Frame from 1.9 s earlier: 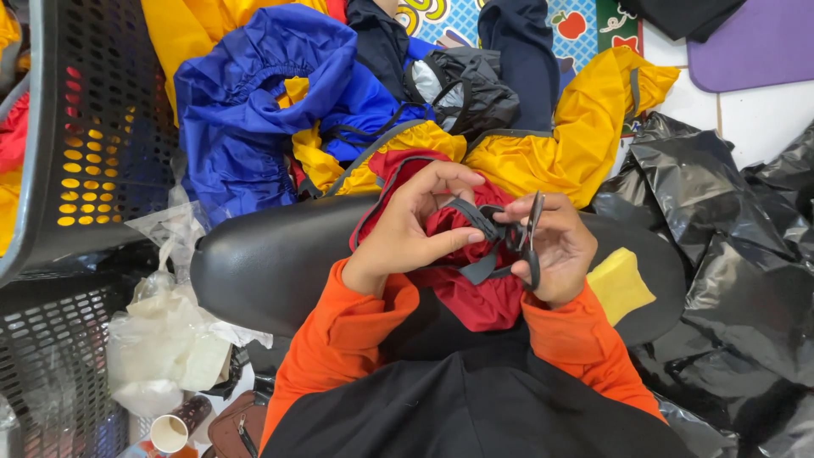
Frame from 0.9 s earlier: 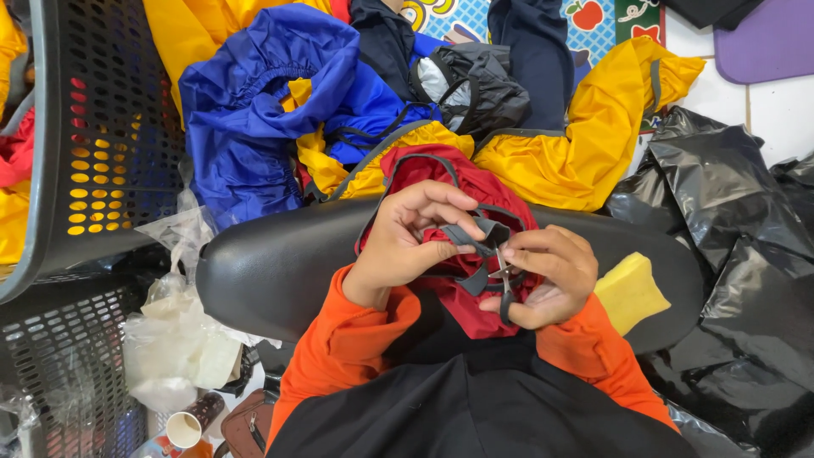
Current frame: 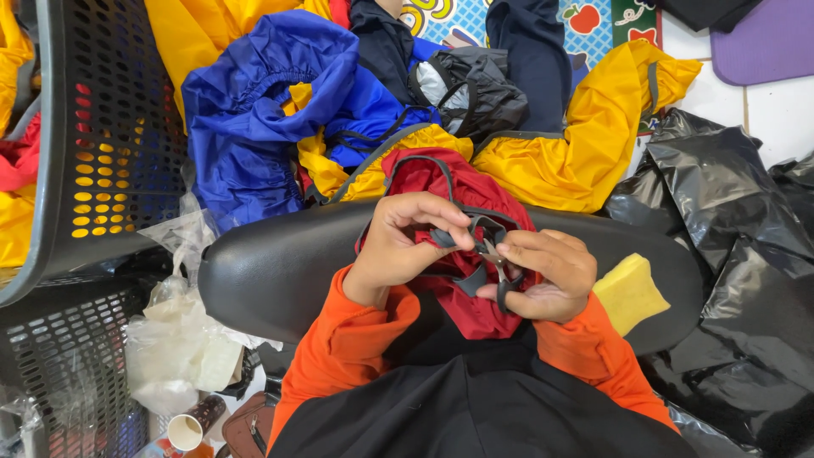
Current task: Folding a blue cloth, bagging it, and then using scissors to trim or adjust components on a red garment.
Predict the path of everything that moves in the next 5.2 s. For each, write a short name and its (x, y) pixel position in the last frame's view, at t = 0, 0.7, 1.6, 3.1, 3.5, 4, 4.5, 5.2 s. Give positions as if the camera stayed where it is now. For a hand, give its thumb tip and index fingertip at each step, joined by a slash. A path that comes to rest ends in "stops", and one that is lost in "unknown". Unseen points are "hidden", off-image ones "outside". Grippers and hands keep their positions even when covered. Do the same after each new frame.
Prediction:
left hand: (467, 246)/(465, 220) (460, 254)/(454, 189) (469, 249)/(458, 193) (471, 243)/(459, 205) (472, 243)/(460, 205) (472, 247)/(463, 210) (467, 236)/(459, 209) (463, 238)/(451, 202)
right hand: (480, 283)/(499, 250) (480, 283)/(493, 251) (484, 272)/(497, 244) (487, 257)/(498, 237) (482, 262)/(499, 239) (483, 259)/(499, 238) (489, 256)/(497, 237) (487, 263)/(508, 239)

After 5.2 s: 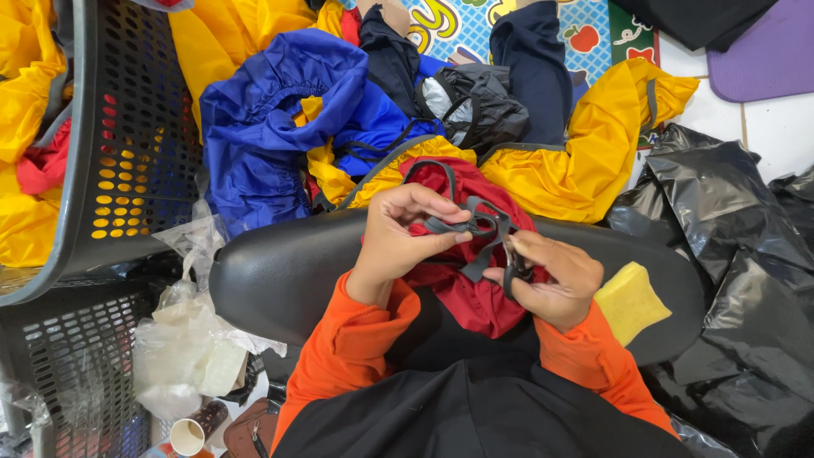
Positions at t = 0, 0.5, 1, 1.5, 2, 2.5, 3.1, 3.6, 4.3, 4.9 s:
red fabric cover with gray trim: (464, 254) (464, 257) (467, 255) (467, 252) (473, 243) (508, 230) (507, 205) (523, 218) (523, 215) (533, 209)
black-handled scissors: (511, 262) (512, 263) (523, 265) (524, 264) (560, 253) (661, 229) (547, 247) (634, 233) (660, 228) (675, 246)
left hand: (466, 242)/(455, 207) (466, 234)/(448, 203) (457, 223)/(448, 208) (462, 215)/(453, 203) (488, 256)/(472, 234) (450, 234)/(457, 215) (496, 219)/(498, 219) (456, 228)/(461, 213) (419, 200)/(426, 178) (430, 208)/(430, 197)
right hand: (490, 266)/(511, 242) (484, 274)/(509, 248) (494, 276)/(525, 247) (495, 261)/(526, 238) (514, 260)/(548, 245) (623, 215)/(655, 218) (512, 239)/(538, 214) (598, 217)/(629, 213) (629, 214)/(657, 210) (657, 222)/(684, 220)

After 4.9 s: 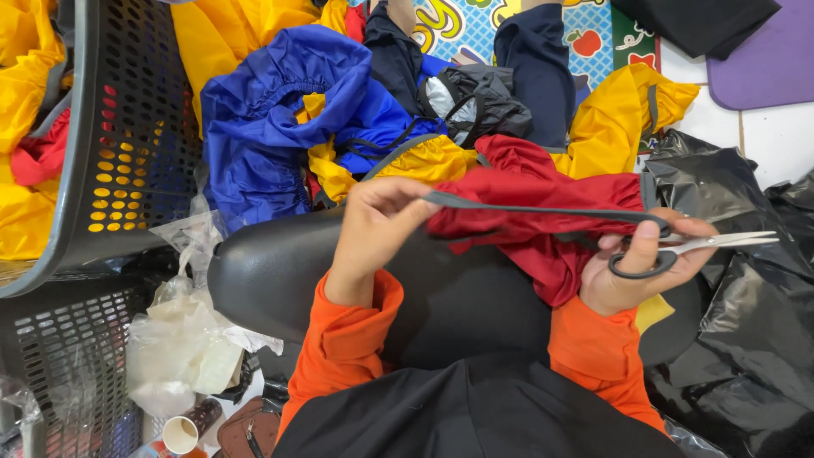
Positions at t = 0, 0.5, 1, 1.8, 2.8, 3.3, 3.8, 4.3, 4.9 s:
red fabric cover with gray trim: (534, 210) (540, 211) (504, 201) (498, 188) (492, 193) (500, 193) (477, 186) (470, 181) (480, 180)
black-handled scissors: (674, 249) (676, 228) (495, 265) (511, 293) (547, 265) (513, 275) (563, 254) (531, 272) (530, 297)
left hand: (431, 208)/(432, 196) (444, 224)/(461, 208) (453, 229)/(443, 151) (485, 223)/(377, 151) (456, 192)/(382, 127) (505, 229)/(494, 242) (475, 230)/(477, 188) (473, 227)/(472, 192) (483, 233)/(476, 176)
right hand: (656, 226)/(683, 224) (655, 205)/(681, 201) (466, 274)/(478, 247) (514, 273)/(512, 262) (541, 230)/(541, 233) (507, 240)/(508, 245) (528, 227)/(547, 227) (491, 263)/(511, 228) (510, 344)/(480, 271)

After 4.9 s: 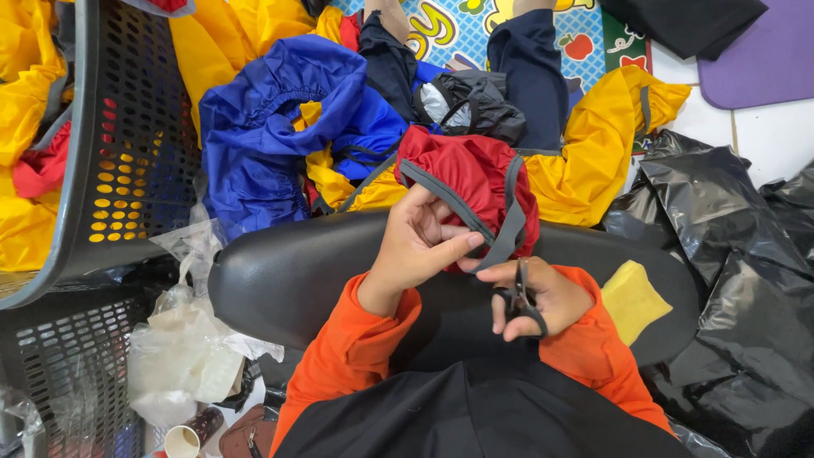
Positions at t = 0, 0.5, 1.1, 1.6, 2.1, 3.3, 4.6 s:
red fabric cover with gray trim: (471, 184) (456, 182) stops
black-handled scissors: (521, 299) (559, 279) (508, 260) (502, 253) stops
left hand: (474, 236)/(467, 180) (468, 248)/(449, 173) (471, 247)/(458, 184) (468, 242)/(453, 181) (470, 246)/(458, 181) (477, 236)/(479, 209) (467, 242)/(460, 193)
right hand: (504, 346)/(472, 274) (538, 321)/(528, 255) (480, 257)/(513, 241) (487, 248)/(517, 237) (482, 252)/(508, 239) (478, 250)/(508, 239) (486, 247)/(510, 239)

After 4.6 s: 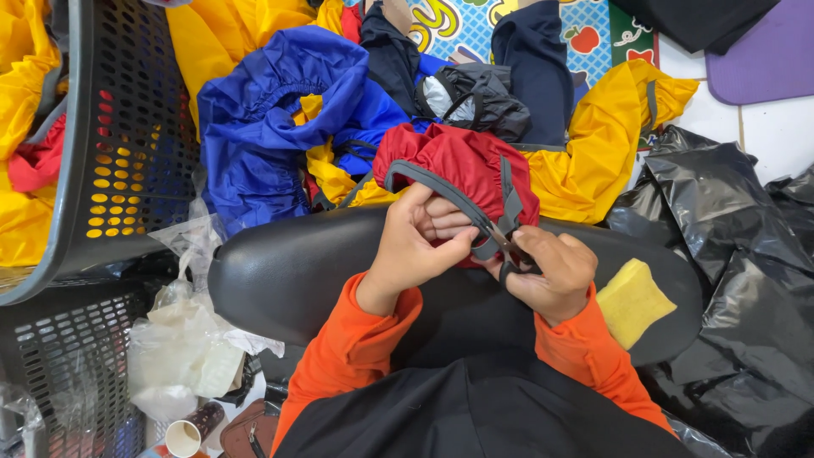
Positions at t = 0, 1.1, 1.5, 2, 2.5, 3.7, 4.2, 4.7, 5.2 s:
red fabric cover with gray trim: (460, 176) (462, 176) (461, 175) (463, 175) (464, 178) (456, 181) (458, 182) (467, 178) (472, 199)
black-handled scissors: (506, 248) (508, 248) (505, 247) (506, 248) (506, 252) (540, 243) (525, 252) (503, 268) (550, 258)
left hand: (471, 236)/(465, 187) (483, 237)/(479, 195) (475, 236)/(472, 190) (475, 236)/(472, 192) (488, 238)/(484, 193) (487, 219)/(434, 148) (460, 212)/(428, 142) (444, 229)/(426, 145) (447, 250)/(444, 158)
right hand: (490, 242)/(515, 235) (519, 249)/(511, 234) (504, 242)/(512, 235) (503, 242)/(508, 236) (522, 255)/(506, 238) (509, 242)/(523, 216) (487, 246)/(498, 232) (481, 252)/(485, 244) (502, 242)/(524, 231)

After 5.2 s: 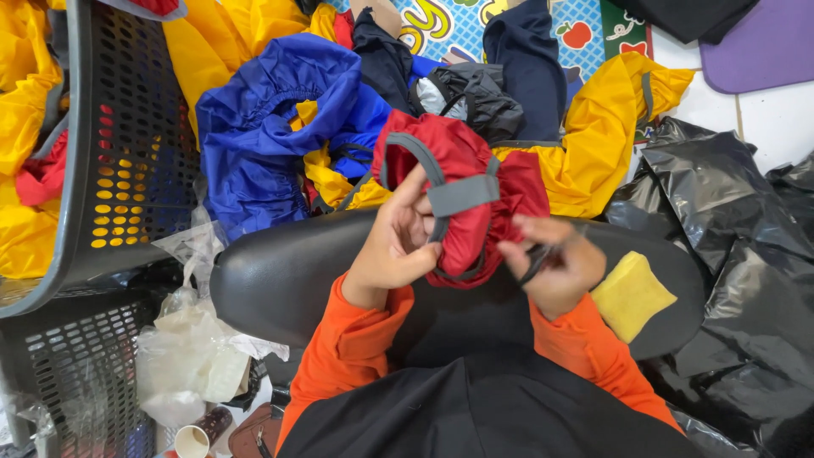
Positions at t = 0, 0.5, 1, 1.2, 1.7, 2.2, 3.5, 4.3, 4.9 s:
red fabric cover with gray trim: (464, 197) (474, 204) (481, 221) (486, 236) (469, 238) (474, 246) (486, 216) (477, 233) (475, 236)
black-handled scissors: (544, 254) (541, 240) (555, 262) (537, 270) (564, 244) (583, 233) (598, 219) (590, 226) (591, 226)
left hand: (441, 249)/(435, 157) (446, 281)/(459, 186) (392, 215)/(387, 252) (460, 334)/(472, 192) (474, 260)/(481, 245) (471, 240)/(489, 226) (506, 269)/(490, 173) (483, 244)/(494, 244) (478, 240)/(487, 231)
right hand: (496, 239)/(518, 228) (512, 248)/(526, 244) (520, 280)/(530, 267) (516, 294)/(523, 284) (530, 253)/(531, 242) (540, 237)/(546, 227) (560, 207)/(568, 206) (554, 229)/(560, 224) (551, 226)/(561, 220)

